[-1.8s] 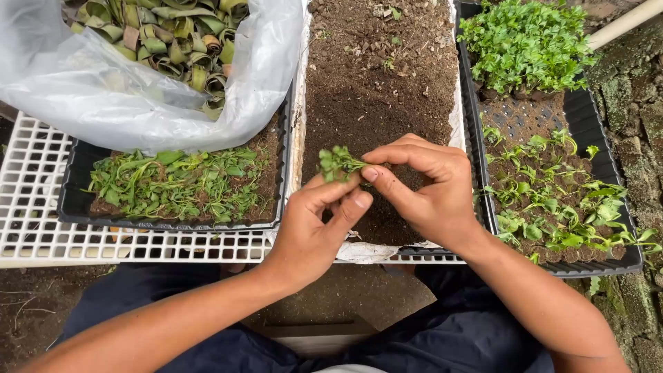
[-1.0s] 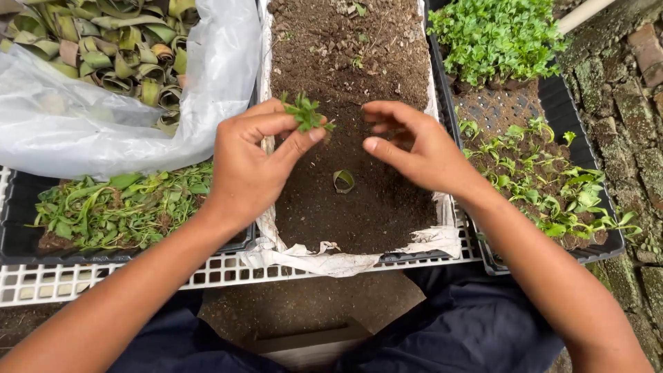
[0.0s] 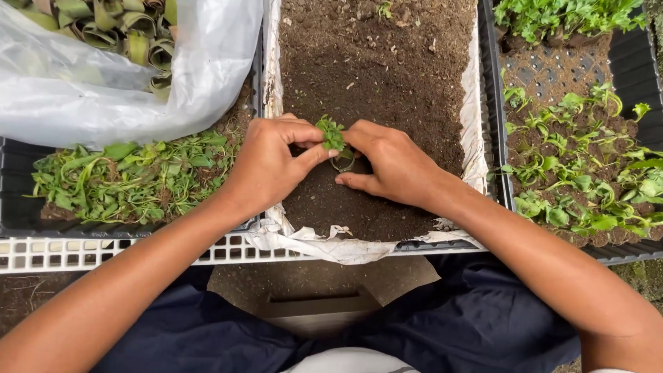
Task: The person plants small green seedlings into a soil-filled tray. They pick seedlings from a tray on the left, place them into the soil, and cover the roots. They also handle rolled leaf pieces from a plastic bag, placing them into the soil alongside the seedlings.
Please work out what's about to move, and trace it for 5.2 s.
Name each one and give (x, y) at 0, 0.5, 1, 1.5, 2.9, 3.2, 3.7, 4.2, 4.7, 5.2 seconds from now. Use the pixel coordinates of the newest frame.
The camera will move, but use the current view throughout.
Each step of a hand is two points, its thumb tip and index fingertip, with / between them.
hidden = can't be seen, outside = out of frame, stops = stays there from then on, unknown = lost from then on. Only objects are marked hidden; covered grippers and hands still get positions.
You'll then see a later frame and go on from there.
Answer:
small leafy green seedling: (330, 135) (345, 141) (342, 141) (339, 147) (338, 147) (339, 146) (341, 150) (340, 152) (340, 154) (343, 157)
left hand: (332, 149)/(335, 150) (339, 152)/(344, 150) (332, 151)/(336, 143) (330, 157)/(333, 151) (335, 159)/(327, 172) (335, 160)/(330, 171) (334, 162)/(332, 168) (330, 168)/(330, 174) (334, 167)/(327, 176) (336, 173)/(333, 175)
right hand: (343, 179)/(340, 147) (366, 166)/(358, 131) (358, 197)/(366, 158) (382, 132)/(375, 153) (358, 193)/(349, 172) (361, 196)/(344, 175) (375, 182)/(365, 154) (365, 184)/(359, 172) (348, 193)/(349, 156) (345, 175)/(347, 159)

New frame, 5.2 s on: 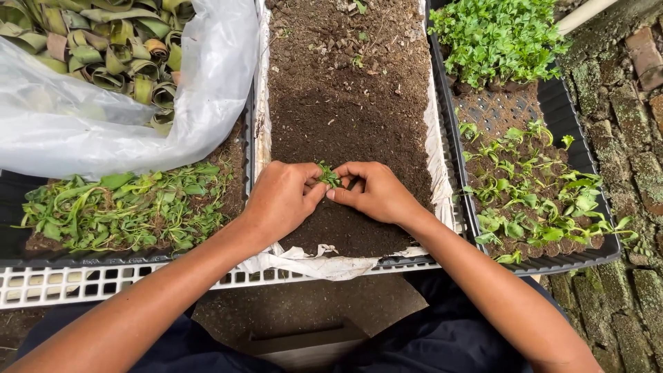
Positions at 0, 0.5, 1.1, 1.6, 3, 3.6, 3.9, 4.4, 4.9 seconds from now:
right hand: (330, 194)/(330, 180) (331, 192)/(330, 185) (338, 207)/(334, 183) (342, 207)/(335, 181) (350, 190)/(340, 174) (329, 201)/(336, 196) (333, 197)/(333, 195) (340, 196)/(334, 194) (340, 201)/(336, 192)

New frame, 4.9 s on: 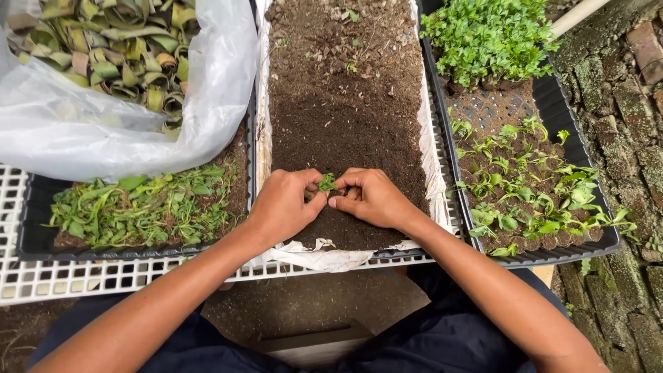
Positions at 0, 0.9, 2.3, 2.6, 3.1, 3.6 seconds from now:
small leafy green seedling: (326, 182) (336, 171) hidden hidden hidden hidden
left hand: (323, 194)/(324, 194) (336, 185)/(340, 180) (331, 211)/(336, 199) (329, 212)/(335, 200) (331, 210)/(335, 200) (334, 202)/(341, 192)
right hand: (334, 202)/(331, 194) (341, 210)/(337, 183) (493, 143)/(498, 147) (527, 155)/(494, 156) (504, 134)/(487, 136) (455, 131)/(455, 137)

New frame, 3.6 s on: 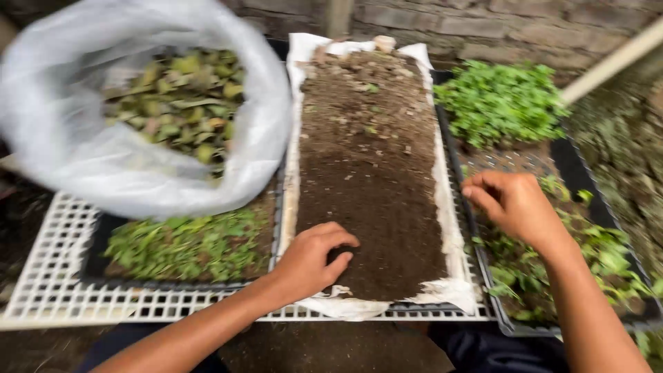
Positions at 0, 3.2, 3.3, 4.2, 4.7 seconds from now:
left hand: (350, 253)/(358, 244) (69, 86)/(72, 80) (114, 79)/(116, 80) (203, 82)/(206, 75) (207, 59)/(214, 66)
right hand: (467, 191)/(467, 196) (400, 282)/(397, 269) (402, 278)/(398, 263) (400, 286)/(391, 267) (391, 280)/(382, 263)

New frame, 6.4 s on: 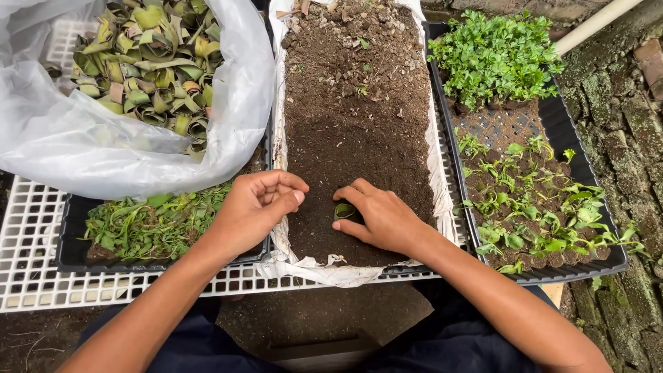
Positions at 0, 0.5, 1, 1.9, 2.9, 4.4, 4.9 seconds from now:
thin-stemmed seedling with oval leaves: hidden hidden hidden (85, 196) (98, 191) (139, 188) (154, 192)
left hand: (299, 196)/(308, 189) (167, 187)/(178, 176) (108, 220)/(115, 217) (72, 179)/(70, 174) (81, 197)/(86, 197) (127, 195)/(129, 189) (183, 217)/(192, 209)
right hand: (340, 225)/(337, 200) (332, 220)/(330, 199) (332, 222)/(327, 197) (361, 212)/(357, 186) (363, 214)/(358, 195) (366, 218)/(362, 201) (367, 217)/(363, 200)

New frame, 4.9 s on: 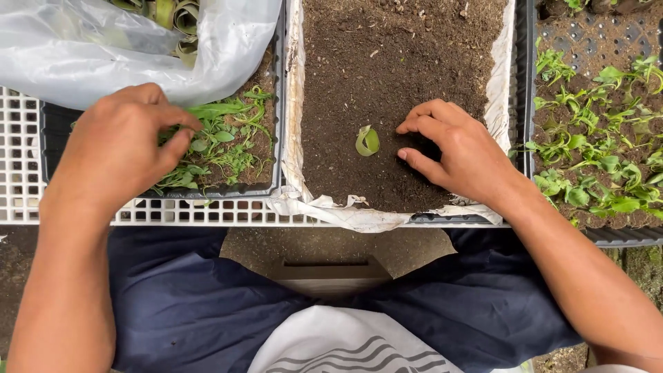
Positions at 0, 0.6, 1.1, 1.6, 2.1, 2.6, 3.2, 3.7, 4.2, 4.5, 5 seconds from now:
thin-stemmed seedling with oval leaves: (144, 102) (168, 112) (163, 82) (139, 65) (269, 95) (254, 113) (287, 122) (299, 125) (326, 147) (341, 159) (340, 135)
left hand: (182, 135)/(193, 126) (150, 117)/(151, 115) (157, 94)/(143, 82) (125, 66)/(120, 41) (268, 114)/(255, 57) (218, 128)/(229, 103) (283, 145)/(287, 130) (323, 139)/(326, 126) (349, 184)/(366, 124) (350, 162)/(356, 149) (347, 128)/(355, 127)
right hand: (403, 153)/(400, 130) (405, 152)/(401, 131) (402, 154)/(397, 132) (398, 146)/(393, 125) (285, 122)/(282, 109) (283, 111)/(284, 114) (281, 120)/(269, 97) (319, 157)/(311, 153) (360, 169)/(353, 176) (370, 168)/(364, 176) (374, 153)/(369, 129)

